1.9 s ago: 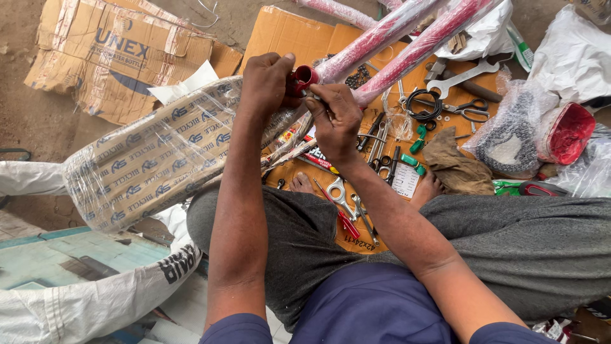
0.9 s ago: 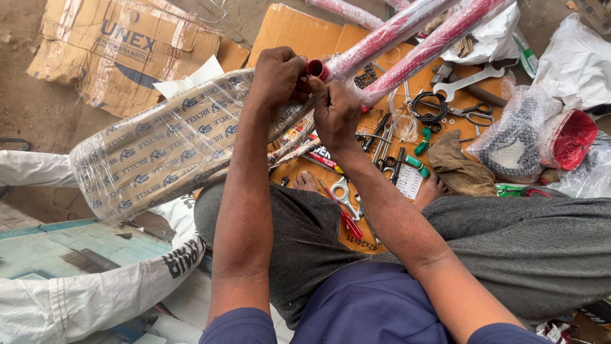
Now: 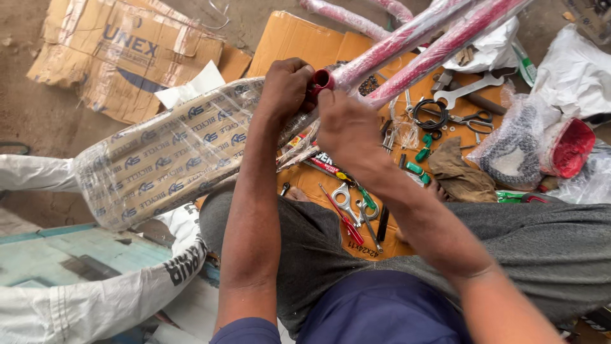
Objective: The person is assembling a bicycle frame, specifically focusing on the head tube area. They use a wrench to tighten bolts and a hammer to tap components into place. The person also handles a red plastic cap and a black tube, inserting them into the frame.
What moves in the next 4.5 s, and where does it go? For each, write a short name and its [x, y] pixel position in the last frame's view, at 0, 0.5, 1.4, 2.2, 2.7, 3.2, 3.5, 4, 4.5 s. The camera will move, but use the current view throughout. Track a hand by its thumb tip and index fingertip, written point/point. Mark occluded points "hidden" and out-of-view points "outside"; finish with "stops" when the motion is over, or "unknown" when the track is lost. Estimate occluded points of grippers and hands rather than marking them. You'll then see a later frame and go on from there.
left hand: [308, 69]/[316, 78] [307, 76]/[312, 87] [306, 75]/[311, 85] [306, 74]/[309, 81] [306, 75]/[310, 81] [321, 57]/[313, 81] [329, 60]/[316, 79] [315, 52]/[318, 73] [306, 59]/[310, 75]
right hand: [332, 107]/[332, 102] [331, 122]/[331, 113] [339, 117]/[335, 101] [317, 104]/[331, 99] [320, 103]/[327, 105] [316, 98]/[326, 102] [315, 85]/[314, 100] [321, 86]/[323, 96] [316, 84]/[311, 96]

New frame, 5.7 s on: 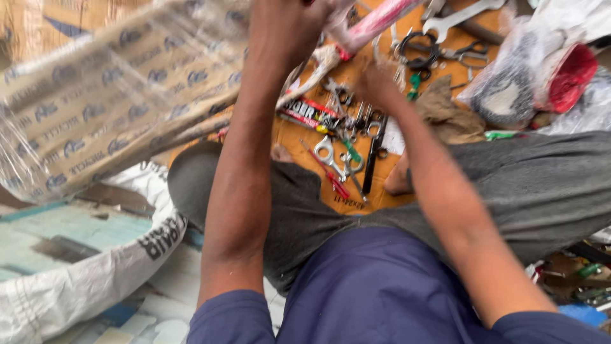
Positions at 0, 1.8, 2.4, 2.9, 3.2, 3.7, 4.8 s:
black metal tube: [370, 170] hidden hidden outside outside outside outside
long steel ring wrench: [373, 90] [373, 90] [373, 90] [371, 80] [378, 104] outside outside
right hand: [354, 89]/[362, 92] outside [347, 124]/[356, 122] [371, 96]/[376, 95] [379, 103]/[380, 106] [410, 8]/[399, 0] outside/[354, 9]

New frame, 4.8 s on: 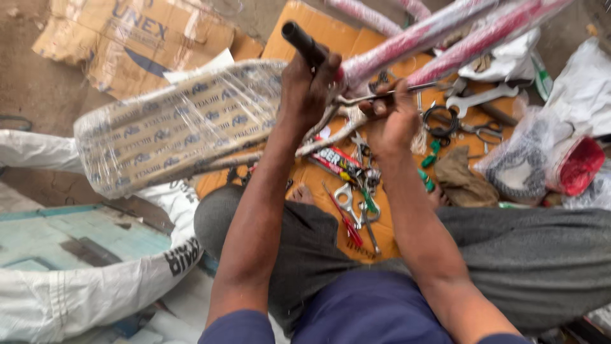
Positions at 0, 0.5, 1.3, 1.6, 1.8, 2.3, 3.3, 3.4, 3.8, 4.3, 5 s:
wrapped red bicycle frame with rear carrier: [352, 73] [344, 73] [355, 76] [356, 77] [355, 81] [353, 75] [348, 73] [347, 65] [352, 67] [343, 63] [348, 64]
black metal tube: [306, 47] [307, 49] [313, 52] [313, 53] [313, 54] [308, 53] [302, 47] [301, 41] [307, 42] [297, 36] [307, 34]
long steel ring wrench: [393, 93] [376, 50] [373, 91] [366, 103] [334, 115] [402, 70] [359, 116] [375, 90] [337, 106] [395, 47] [393, 67]
small silver nut and bolt: [339, 98] [334, 91] [337, 92] [337, 97] [337, 94] [338, 88] hidden hidden hidden hidden [335, 80]
left hand: [336, 57]/[327, 60] [335, 60]/[328, 61] [340, 59]/[333, 61] [340, 59]/[332, 65] [340, 62]/[331, 66] [338, 61]/[331, 64] [327, 50]/[320, 54] [330, 51]/[323, 57] [331, 50]/[323, 57] [328, 48]/[321, 54] [335, 42]/[325, 49]
right hand: [403, 82]/[392, 88] [349, 60]/[348, 64] [386, 77]/[379, 85] [357, 106]/[363, 99] [332, 114]/[328, 104] [350, 99]/[385, 90] [347, 110]/[356, 119] [348, 97]/[365, 101] [335, 104]/[330, 103] [345, 86]/[375, 72] [351, 91]/[372, 81]

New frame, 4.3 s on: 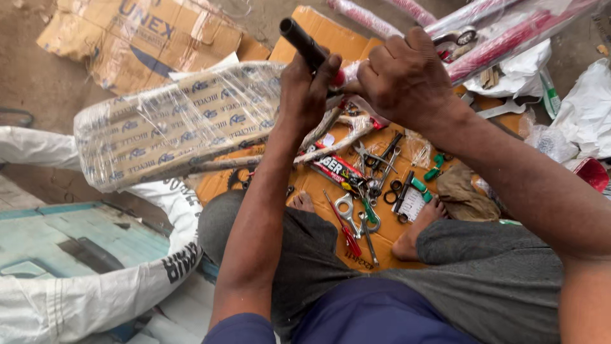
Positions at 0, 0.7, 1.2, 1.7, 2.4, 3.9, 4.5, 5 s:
wrapped red bicycle frame with rear carrier: [350, 75] [356, 76] [360, 79] [362, 80] [354, 78] [363, 83] stops
black metal tube: [305, 45] [315, 44] [319, 46] [324, 50] [318, 53] [322, 55] [323, 50] [325, 58]
long steel ring wrench: [406, 65] [407, 83] [356, 120] [385, 105] [413, 72] [412, 95] [371, 126] [388, 99]
left hand: [336, 59]/[328, 64] [343, 54]/[333, 59] [345, 58]/[335, 62] [351, 62]/[338, 67] [346, 63]/[335, 67] [347, 66]/[340, 70] [350, 62]/[340, 66] [348, 79]/[340, 67]
right hand: [351, 97]/[383, 85] [356, 103]/[378, 94] [351, 115]/[345, 117] [350, 109]/[362, 113] [355, 90]/[385, 92] [358, 105]/[382, 102] [361, 126]/[361, 132] [355, 103]/[372, 99]

